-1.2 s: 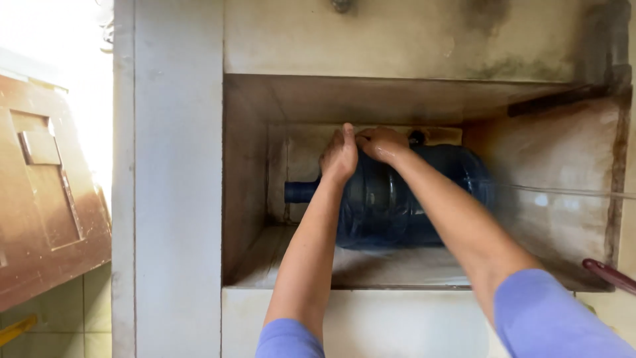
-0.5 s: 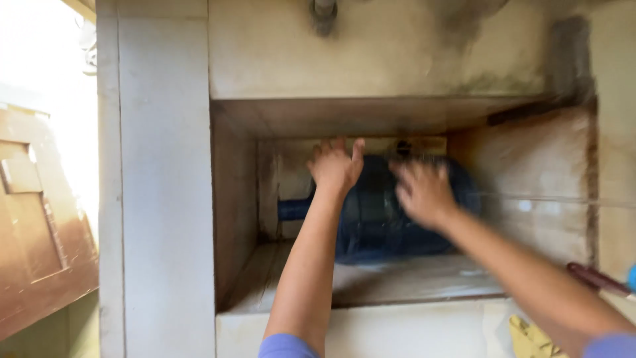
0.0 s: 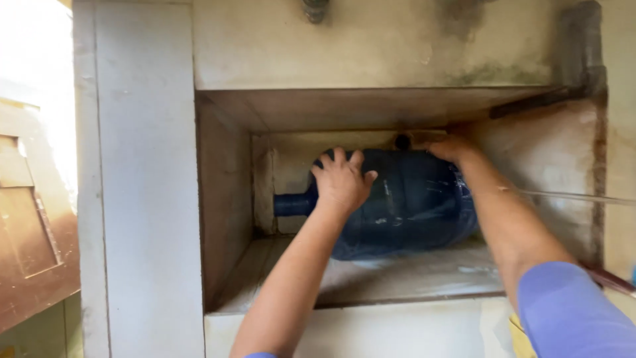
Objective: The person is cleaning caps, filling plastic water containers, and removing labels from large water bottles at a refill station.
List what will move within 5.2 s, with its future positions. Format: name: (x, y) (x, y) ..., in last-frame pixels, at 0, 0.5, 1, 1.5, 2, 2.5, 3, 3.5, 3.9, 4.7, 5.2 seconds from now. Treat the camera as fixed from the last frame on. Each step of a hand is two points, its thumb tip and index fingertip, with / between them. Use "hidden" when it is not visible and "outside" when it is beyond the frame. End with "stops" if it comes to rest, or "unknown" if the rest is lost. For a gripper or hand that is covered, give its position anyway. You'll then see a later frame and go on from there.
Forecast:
large blue water bottle with yellow label: (390, 204) (355, 202) (356, 201) (362, 203) (363, 209) (361, 204) (363, 204) (359, 205) (361, 206) (362, 204) (364, 209)
steel wool scrubber: (410, 159) (398, 147) (389, 146) (381, 146) (347, 154) (349, 150) (370, 147) (396, 145) (401, 152) (388, 185) (361, 162)
left hand: (372, 177)/(354, 162) (361, 165)/(350, 154) (360, 161)/(350, 151) (331, 156)/(326, 160) (289, 157)/(289, 168) (305, 162)/(293, 151) (321, 163)/(298, 148) (364, 171)/(354, 164) (362, 166)/(355, 158) (350, 151)/(347, 160) (341, 150)/(343, 163)
right hand: (414, 153)/(412, 140) (407, 151)/(399, 148) (394, 153)/(388, 147) (371, 153)/(375, 148) (312, 170)/(308, 160) (349, 159)/(348, 158) (368, 156)/(368, 151) (397, 162)/(393, 157) (392, 166)/(387, 155) (387, 224)/(366, 216) (367, 174)/(363, 167)

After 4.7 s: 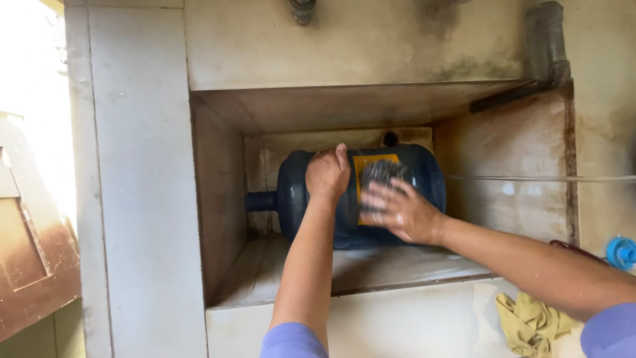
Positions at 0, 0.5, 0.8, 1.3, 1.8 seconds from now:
steel wool scrubber: (383, 177) (355, 155) (369, 152) (397, 160) (421, 147)
left hand: (344, 145)/(340, 154) (334, 144)/(337, 158) (336, 140)/(334, 142) (351, 161)/(343, 148) (363, 164)/(351, 146)
right hand: (384, 216)/(362, 209) (361, 168)/(357, 161) (349, 177)/(350, 169) (372, 205)/(359, 182) (405, 168)/(393, 152)

